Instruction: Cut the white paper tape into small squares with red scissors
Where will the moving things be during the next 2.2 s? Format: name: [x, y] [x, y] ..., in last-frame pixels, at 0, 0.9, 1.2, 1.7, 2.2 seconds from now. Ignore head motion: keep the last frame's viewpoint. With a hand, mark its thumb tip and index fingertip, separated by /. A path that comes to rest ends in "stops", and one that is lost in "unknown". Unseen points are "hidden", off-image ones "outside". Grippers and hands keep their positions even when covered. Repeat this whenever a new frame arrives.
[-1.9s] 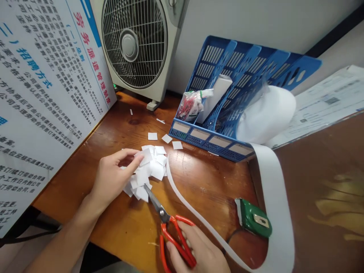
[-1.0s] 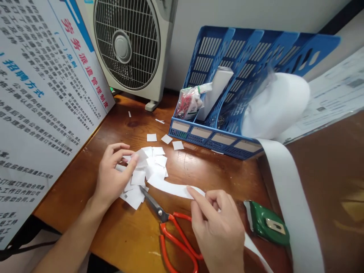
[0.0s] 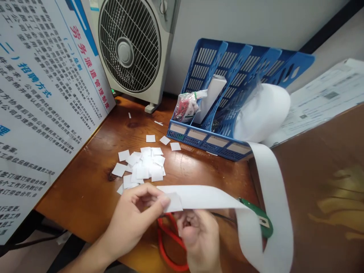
long white paper tape strip: [230, 201] [229, 215] [228, 220] [228, 219] [225, 204]
small white paper square: [173, 202] [172, 203] [169, 204] [168, 205] [159, 200]
left hand: [170, 198]/[167, 206] [171, 199]/[171, 199] [170, 201]/[169, 201] [170, 200]/[173, 203] [162, 198]/[163, 204]
right hand: [177, 223]/[176, 226] [178, 200]/[181, 217] [174, 201]/[176, 210] [176, 201]/[177, 208] [178, 237]/[173, 221]

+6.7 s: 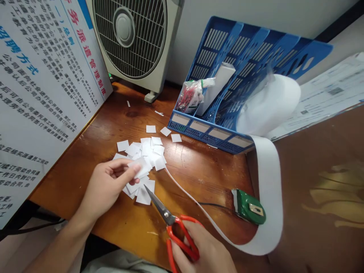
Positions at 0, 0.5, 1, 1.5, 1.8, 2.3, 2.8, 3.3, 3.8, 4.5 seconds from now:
long white paper tape strip: [229, 240] [233, 241] [237, 235] [238, 229] [242, 235] [246, 199] [244, 192] [246, 194] [242, 202] [246, 217]
small white paper square: [142, 167] [144, 160] [149, 158] [149, 154] [146, 150] [161, 180] [174, 181] [179, 190] [179, 192] [178, 196]
left hand: [144, 166]/[141, 171] [146, 159]/[136, 178] [151, 158]/[150, 164] [148, 154]/[145, 157] [144, 152]/[142, 154] [161, 173]/[155, 180] [177, 178]/[169, 186] [181, 188]/[169, 176] [184, 194]/[181, 189] [183, 195]/[180, 196]

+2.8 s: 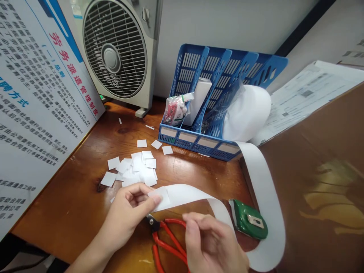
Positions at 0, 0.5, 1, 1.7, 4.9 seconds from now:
long white paper tape strip: [219, 207] [229, 210] [227, 220] [232, 237] [230, 213]
small white paper square: [161, 199] [168, 207] [167, 210] [167, 215] [161, 219]
left hand: [163, 196]/[156, 204] [168, 206]/[158, 193] [171, 213]/[169, 207] [170, 214]/[169, 215] [161, 215]/[162, 218]
right hand: [187, 213]/[190, 219] [182, 200]/[177, 222] [175, 204]/[177, 223] [176, 210]/[178, 225] unknown

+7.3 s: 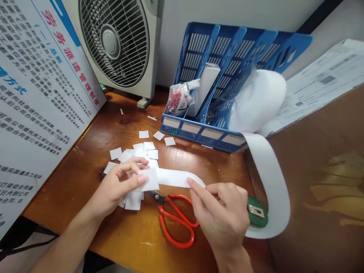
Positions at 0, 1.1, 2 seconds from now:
long white paper tape strip: [199, 183] [226, 201] [225, 206]
small white paper square: [150, 180] [167, 191] [165, 192]
left hand: [148, 175]/[140, 184] [169, 197]/[165, 186] [165, 188]/[166, 191]
right hand: [198, 183]/[190, 181] [180, 185]/[174, 199] [170, 192]/[172, 190]

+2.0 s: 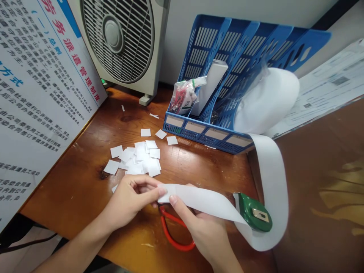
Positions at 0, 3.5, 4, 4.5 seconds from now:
long white paper tape strip: [231, 211] [233, 216] [230, 213] [230, 249]
small white paper square: [167, 193] [166, 210] [165, 207] [136, 171]
left hand: [168, 189]/[168, 193] [169, 206]/[169, 211] [169, 205]/[166, 210] [138, 170]/[136, 179]

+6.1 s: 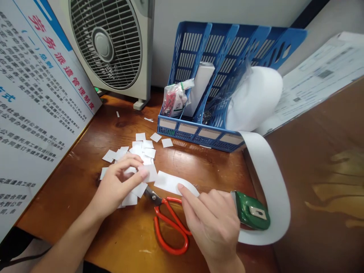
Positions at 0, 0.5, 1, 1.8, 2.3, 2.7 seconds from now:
long white paper tape strip: [245, 237] [234, 229] [231, 236] [236, 240] [262, 259] [247, 258]
small white paper square: [148, 173] [158, 191] [165, 203] [165, 206] [166, 212] [165, 211]
left hand: [146, 170]/[143, 175] [160, 191]/[155, 183] [167, 202]/[169, 196] [169, 204]/[172, 198] [168, 210]/[167, 210] [165, 208]/[165, 207]
right hand: [186, 190]/[179, 186] [184, 200]/[175, 195] [173, 199]/[169, 201] [173, 200]/[170, 206] [184, 205]/[183, 212] [180, 237]/[170, 215]

